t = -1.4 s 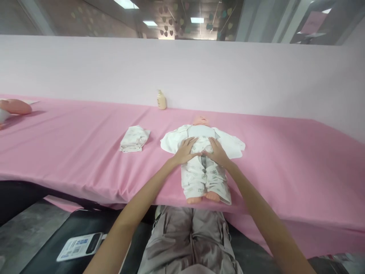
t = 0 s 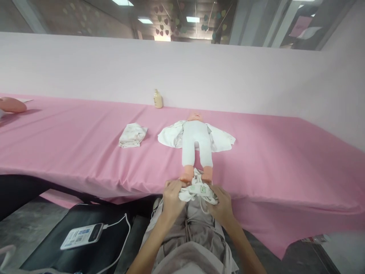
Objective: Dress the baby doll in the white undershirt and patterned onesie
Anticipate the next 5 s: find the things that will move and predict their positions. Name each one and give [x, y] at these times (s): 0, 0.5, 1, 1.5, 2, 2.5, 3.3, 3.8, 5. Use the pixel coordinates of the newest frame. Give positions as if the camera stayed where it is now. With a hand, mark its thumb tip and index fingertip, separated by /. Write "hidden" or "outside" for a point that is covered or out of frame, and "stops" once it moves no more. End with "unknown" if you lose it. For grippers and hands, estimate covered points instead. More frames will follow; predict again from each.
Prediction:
green-patterned baby pants: [197, 191] [202, 210] [213, 252] [201, 202] [216, 211] [212, 214] [207, 206] [210, 216] [204, 221]

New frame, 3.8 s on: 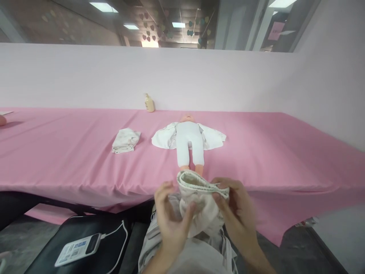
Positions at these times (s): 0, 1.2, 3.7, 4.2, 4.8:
green-patterned baby pants: [201, 202] [198, 208] hidden [136, 127] [136, 125]
left hand: [191, 203]/[180, 189] [187, 197]/[197, 195] unknown
right hand: [216, 194]/[216, 188] [219, 265]/[194, 254] unknown

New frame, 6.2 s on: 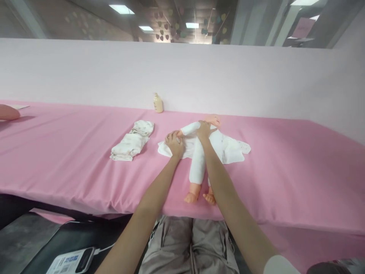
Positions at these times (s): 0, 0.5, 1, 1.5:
white patterned baby shirt: [220, 148] [220, 149] [229, 148] [225, 147]
left hand: [179, 137]/[177, 132] [199, 145]/[200, 145] [208, 151]/[202, 140] [203, 147]/[196, 136]
right hand: [201, 129]/[200, 123] [197, 132]/[199, 125] [209, 140]/[210, 133] [224, 148]/[224, 139]

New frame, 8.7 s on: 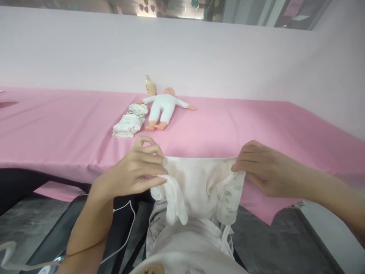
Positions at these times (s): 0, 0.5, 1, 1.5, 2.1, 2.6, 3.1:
white patterned baby shirt: [198, 187] [199, 216] [206, 181] [195, 184] [200, 184] [198, 183] [202, 183]
left hand: [169, 178]/[167, 182] [191, 192]/[179, 194] [197, 167]/[189, 170] [196, 166]/[189, 160] [200, 169]/[198, 165] [198, 174]/[198, 165] [195, 175]/[190, 179]
right hand: [245, 167]/[240, 177] [231, 187]/[223, 195] [224, 159]/[220, 165] [197, 169]/[197, 171] [208, 168]/[220, 166] [202, 173]/[201, 170] [208, 171]/[208, 172]

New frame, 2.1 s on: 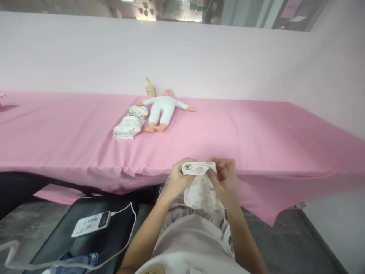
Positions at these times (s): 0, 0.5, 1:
left hand: [200, 170]/[198, 166] [198, 175]/[199, 166] [195, 176]/[190, 180]
right hand: [208, 169]/[220, 167] [203, 174]/[202, 171] [208, 172]/[208, 173]

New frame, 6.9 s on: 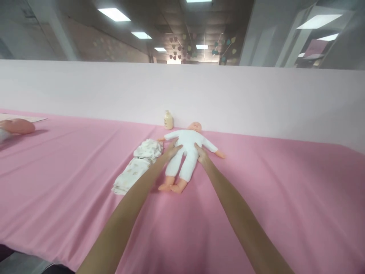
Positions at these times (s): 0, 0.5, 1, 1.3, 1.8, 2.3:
baby doll: [186, 146] [178, 144] [182, 146] stops
folded yellow-patterned baby clothes: [131, 175] [131, 175] [135, 173] [135, 159] outside [338, 256]

